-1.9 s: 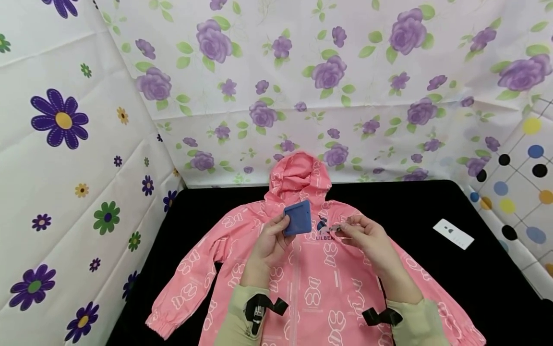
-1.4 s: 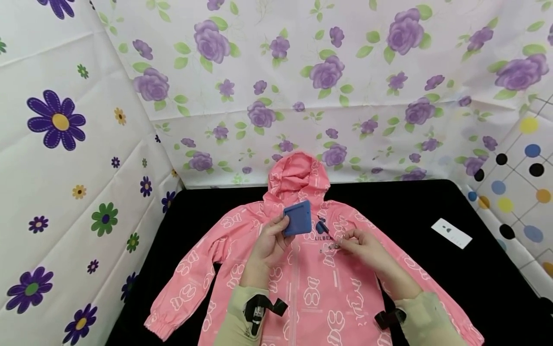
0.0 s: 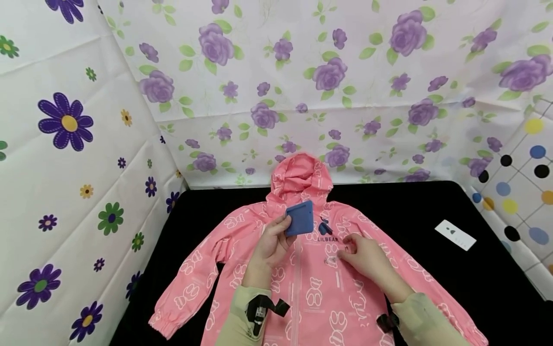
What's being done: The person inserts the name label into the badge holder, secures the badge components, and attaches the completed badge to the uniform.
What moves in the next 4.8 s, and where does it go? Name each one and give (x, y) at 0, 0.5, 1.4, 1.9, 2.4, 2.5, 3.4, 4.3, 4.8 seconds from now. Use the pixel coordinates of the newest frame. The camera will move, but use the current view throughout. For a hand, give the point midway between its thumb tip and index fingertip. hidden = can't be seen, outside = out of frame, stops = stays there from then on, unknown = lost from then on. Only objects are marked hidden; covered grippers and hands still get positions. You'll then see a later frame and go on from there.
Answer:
blue badge holder frame: (300, 219) (301, 218) (312, 227) (310, 227) (311, 232) (311, 230) (317, 235) stops
blue badge holder back plate: (300, 219) (301, 218) (312, 227) (310, 227) (311, 232) (311, 230) (317, 235) stops
left hand: (288, 215) (290, 214) (298, 224) (296, 228) (300, 231) (299, 230) (299, 233) (305, 235) (306, 236)
right hand: (336, 244) (336, 243) (335, 227) (341, 222) (337, 228) (337, 227) (331, 231) stops

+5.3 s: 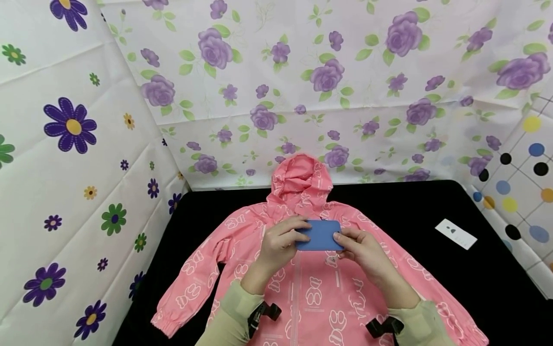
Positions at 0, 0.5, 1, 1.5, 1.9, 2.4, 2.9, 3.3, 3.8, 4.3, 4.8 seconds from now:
left hand: (299, 233) (299, 222) (290, 214) (296, 222) (298, 226) stops

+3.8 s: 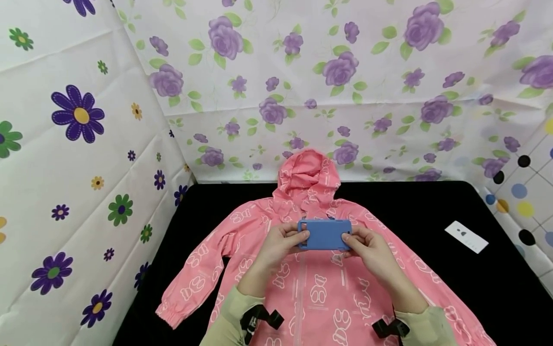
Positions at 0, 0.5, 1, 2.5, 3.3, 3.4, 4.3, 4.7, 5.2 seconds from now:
blue badge holder frame: (321, 235) (321, 235) (320, 233) (304, 224) (301, 230) (299, 230) (300, 231) (303, 232) (305, 233)
blue badge holder back plate: (328, 235) (329, 235) (331, 233) (346, 224) (336, 232) stops
left hand: (305, 230) (306, 230) (304, 228) (288, 218) (286, 224) (285, 225) (286, 225) stops
right hand: (337, 232) (338, 231) (339, 231) (357, 219) (343, 224) stops

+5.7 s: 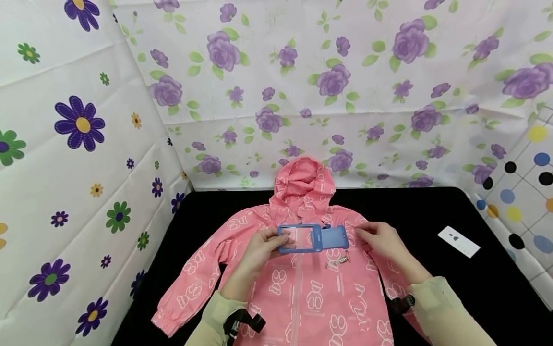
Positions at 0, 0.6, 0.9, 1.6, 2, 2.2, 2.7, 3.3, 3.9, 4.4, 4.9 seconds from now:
white name label card: (459, 241) (459, 241) (459, 241) (459, 241) (459, 241) (459, 241) (459, 241) (459, 241) (447, 235) stops
right hand: (351, 228) (374, 229) (380, 231) (394, 234) (403, 236) (411, 236) (438, 238) (439, 238) (437, 239) stops

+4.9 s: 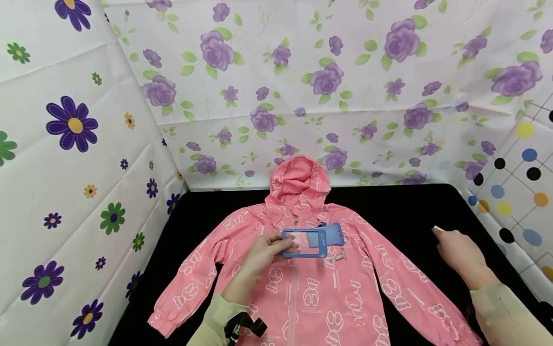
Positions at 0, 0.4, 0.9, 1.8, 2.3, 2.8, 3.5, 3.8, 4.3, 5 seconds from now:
white name label card: (439, 230) (439, 232) (440, 234) (444, 235) (436, 236) (421, 232) (405, 221) (392, 219) (355, 227) (335, 235)
right hand: (427, 235) (430, 236) (435, 237) (434, 235) (428, 227) (421, 223) (409, 220) (397, 219) (361, 223) (340, 229)

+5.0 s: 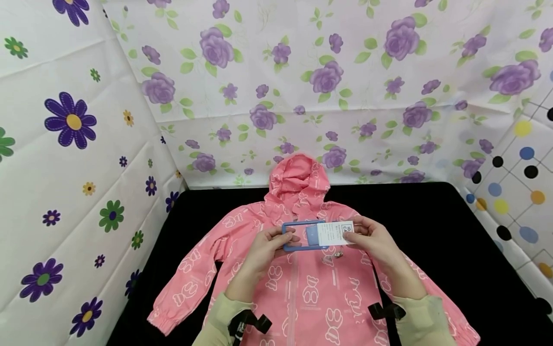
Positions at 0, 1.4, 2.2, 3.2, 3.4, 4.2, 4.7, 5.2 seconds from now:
blue badge holder back plate: (314, 235) (314, 235) (314, 235) (314, 235) (314, 235) (327, 233) stops
white name label card: (336, 233) (333, 235) (317, 241) (307, 238) (304, 234) stops
left hand: (290, 230) (291, 231) (298, 238) (293, 235) (291, 233) stops
right hand: (339, 227) (335, 229) (323, 235) (330, 226) (335, 222) (333, 224) (329, 229) (330, 229)

